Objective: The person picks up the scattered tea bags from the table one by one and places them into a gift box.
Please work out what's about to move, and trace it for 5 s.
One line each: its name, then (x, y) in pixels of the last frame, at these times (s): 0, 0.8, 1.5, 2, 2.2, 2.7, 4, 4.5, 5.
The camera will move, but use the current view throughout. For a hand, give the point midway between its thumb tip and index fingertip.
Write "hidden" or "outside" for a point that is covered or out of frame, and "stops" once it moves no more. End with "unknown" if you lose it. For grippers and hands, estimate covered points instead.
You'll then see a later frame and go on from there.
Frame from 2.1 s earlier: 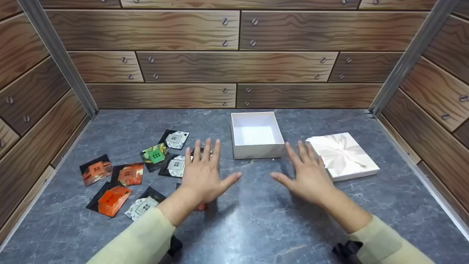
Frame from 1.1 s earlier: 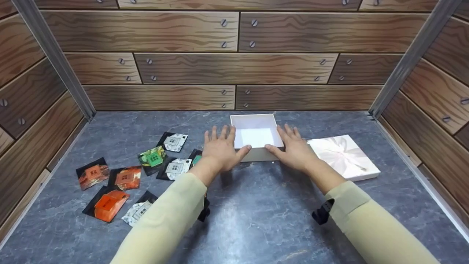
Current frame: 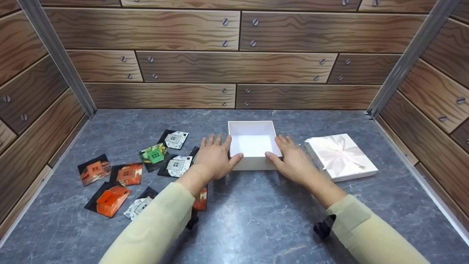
open white gift box: (254, 145) (253, 164) (253, 170) stops
left hand: (242, 148) (240, 167) (239, 174) (239, 174) (239, 174) (237, 170) (123, 189) (122, 192) (122, 194)
right hand: (278, 148) (278, 167) (278, 174) (277, 168) stops

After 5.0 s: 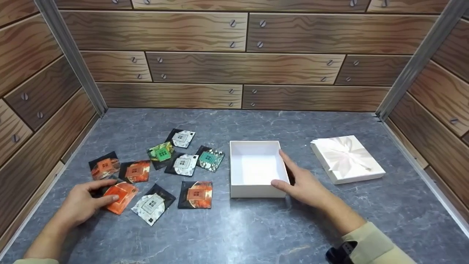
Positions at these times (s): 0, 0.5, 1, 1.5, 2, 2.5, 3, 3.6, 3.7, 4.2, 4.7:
bright orange tea bag: (118, 196) (125, 177) (176, 148) (232, 139) (258, 149) (265, 156) (267, 161) (267, 166) (267, 167) (266, 167) (263, 170)
left hand: (130, 191) (127, 176) (176, 153) (232, 145) (259, 153) (268, 161) (270, 168) (269, 173) (267, 176) (266, 171) (243, 144)

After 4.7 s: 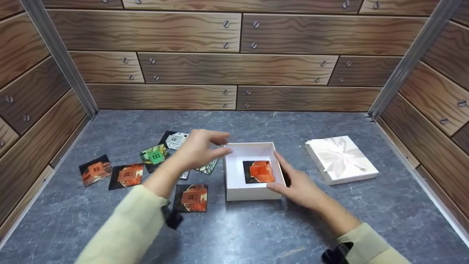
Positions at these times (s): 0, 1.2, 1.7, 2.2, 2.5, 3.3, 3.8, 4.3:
left hand: (238, 146) (116, 159) (127, 173) (128, 174) (128, 175) (130, 175) (130, 177) (127, 174)

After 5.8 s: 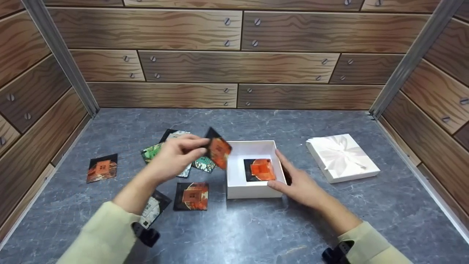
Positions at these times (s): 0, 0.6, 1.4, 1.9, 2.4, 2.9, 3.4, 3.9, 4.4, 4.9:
orange and black tea bag: (217, 149) (255, 157) (264, 163) (262, 165) (261, 167) stops
left hand: (216, 150) (256, 157) (267, 164) (261, 172) (257, 174) (234, 150) (161, 142) (121, 151) (114, 160) (113, 167)

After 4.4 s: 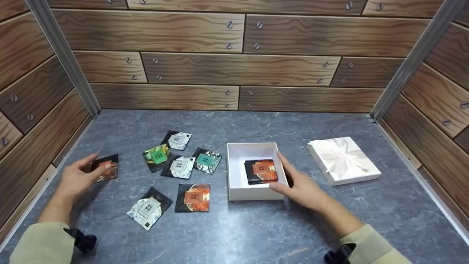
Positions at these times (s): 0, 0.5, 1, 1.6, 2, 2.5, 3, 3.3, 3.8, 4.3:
orange-brown patterned tea bag: (106, 168) (105, 168) (109, 166) (110, 165) (108, 164) (110, 157) (124, 140) (139, 133) (194, 131) (246, 147)
left hand: (115, 161) (114, 168) (115, 169) (117, 169) (114, 169) (114, 158) (131, 143) (146, 137) (199, 134) (250, 148)

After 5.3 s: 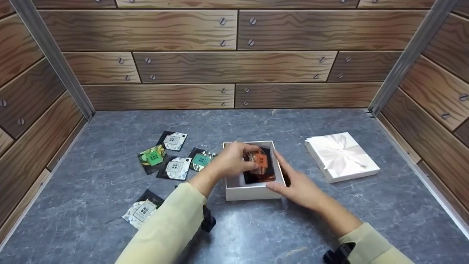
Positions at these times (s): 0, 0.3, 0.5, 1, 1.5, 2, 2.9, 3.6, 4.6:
left hand: (265, 160) (265, 162) (265, 164) (266, 168) (265, 168) (255, 154) (171, 161) (166, 190) (162, 201)

